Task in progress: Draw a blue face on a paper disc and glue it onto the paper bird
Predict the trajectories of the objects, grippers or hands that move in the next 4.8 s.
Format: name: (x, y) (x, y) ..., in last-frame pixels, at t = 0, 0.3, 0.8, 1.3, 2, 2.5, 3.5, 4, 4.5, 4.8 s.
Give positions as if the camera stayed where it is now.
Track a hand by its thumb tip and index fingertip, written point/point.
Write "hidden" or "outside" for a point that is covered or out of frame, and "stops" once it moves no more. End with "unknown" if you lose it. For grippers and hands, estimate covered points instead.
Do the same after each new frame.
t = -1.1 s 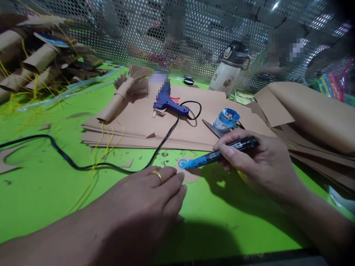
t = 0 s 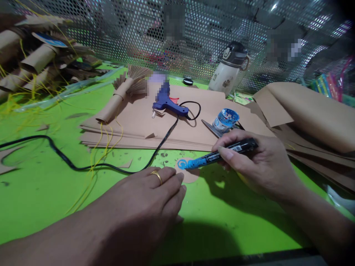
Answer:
black marker with blue paint-covered tip: (220, 154) (223, 153) (225, 149) (242, 130) (225, 145) (221, 147) (221, 147) (255, 111) (246, 110) (258, 104)
left hand: (179, 204)/(182, 193) (178, 204)/(182, 193) (179, 208)/(181, 192) (183, 205)/(184, 192) (185, 205)/(188, 192) (187, 205)/(187, 191) (187, 207)/(185, 192) (185, 207)/(186, 195) (178, 202)/(183, 197) (178, 204)/(181, 197)
right hand: (219, 152)/(218, 156) (219, 150)/(219, 154) (222, 143)/(224, 149) (244, 111)/(246, 124) (223, 138)/(228, 139) (220, 141)/(222, 142) (219, 139)/(223, 143) (269, 96)/(267, 107) (239, 103)/(246, 112) (261, 93)/(264, 106)

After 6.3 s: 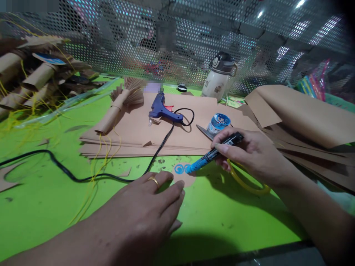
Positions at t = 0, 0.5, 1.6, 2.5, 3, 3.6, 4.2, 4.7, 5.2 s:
right hand: (212, 149)/(216, 150) (211, 150)/(218, 150) (216, 142)/(222, 146) (214, 143)/(221, 146) (216, 142)/(220, 146) (210, 144)/(216, 148) (209, 144)/(214, 147) (212, 142)/(216, 147) (211, 146)/(215, 150)

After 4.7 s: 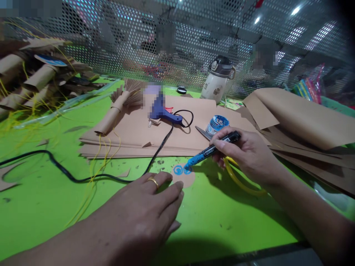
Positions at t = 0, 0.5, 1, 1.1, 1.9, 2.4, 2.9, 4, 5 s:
black marker with blue paint-covered tip: (212, 150) (211, 152) (212, 153) (212, 154) (214, 152) (220, 148) (216, 145) (230, 131) (263, 104)
left hand: (178, 213)/(182, 197) (178, 212)/(182, 196) (177, 213)/(182, 198) (176, 213)/(181, 198) (176, 210)/(181, 199) (177, 211)/(181, 199) (179, 212)/(183, 199) (185, 203)/(189, 203) unknown
right hand: (210, 143)/(215, 148) (209, 147)/(213, 150) (210, 148)/(214, 151) (209, 150)/(213, 152) (211, 147)/(217, 149) (216, 141)/(222, 143) (216, 135)/(220, 143) (233, 119)/(235, 125) (271, 92)/(269, 103)

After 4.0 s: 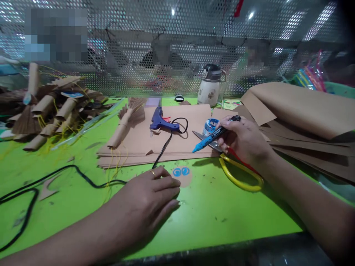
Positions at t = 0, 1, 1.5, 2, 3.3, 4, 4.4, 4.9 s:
black marker with blue paint-covered tip: (216, 134) (246, 106) (228, 116) (224, 118) (202, 160) (201, 161) stops
right hand: (217, 123)/(221, 128) (250, 95)/(251, 104) (230, 106)/(232, 115) (219, 116)/(224, 121) (197, 153)/(204, 159) (197, 156)/(204, 164) (196, 156)/(201, 164) (192, 157)/(200, 163)

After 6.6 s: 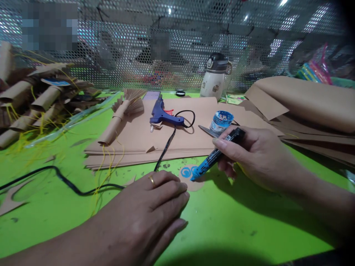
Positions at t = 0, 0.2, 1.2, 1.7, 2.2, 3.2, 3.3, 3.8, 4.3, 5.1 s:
right hand: (206, 148)/(222, 160) (210, 143)/(222, 158) (209, 144)/(226, 156) (209, 141)/(228, 155) (208, 143)/(224, 154) (207, 145)/(224, 157) (207, 146)/(224, 158) (207, 147)/(225, 157) (210, 142)/(226, 156) (211, 147)/(223, 154)

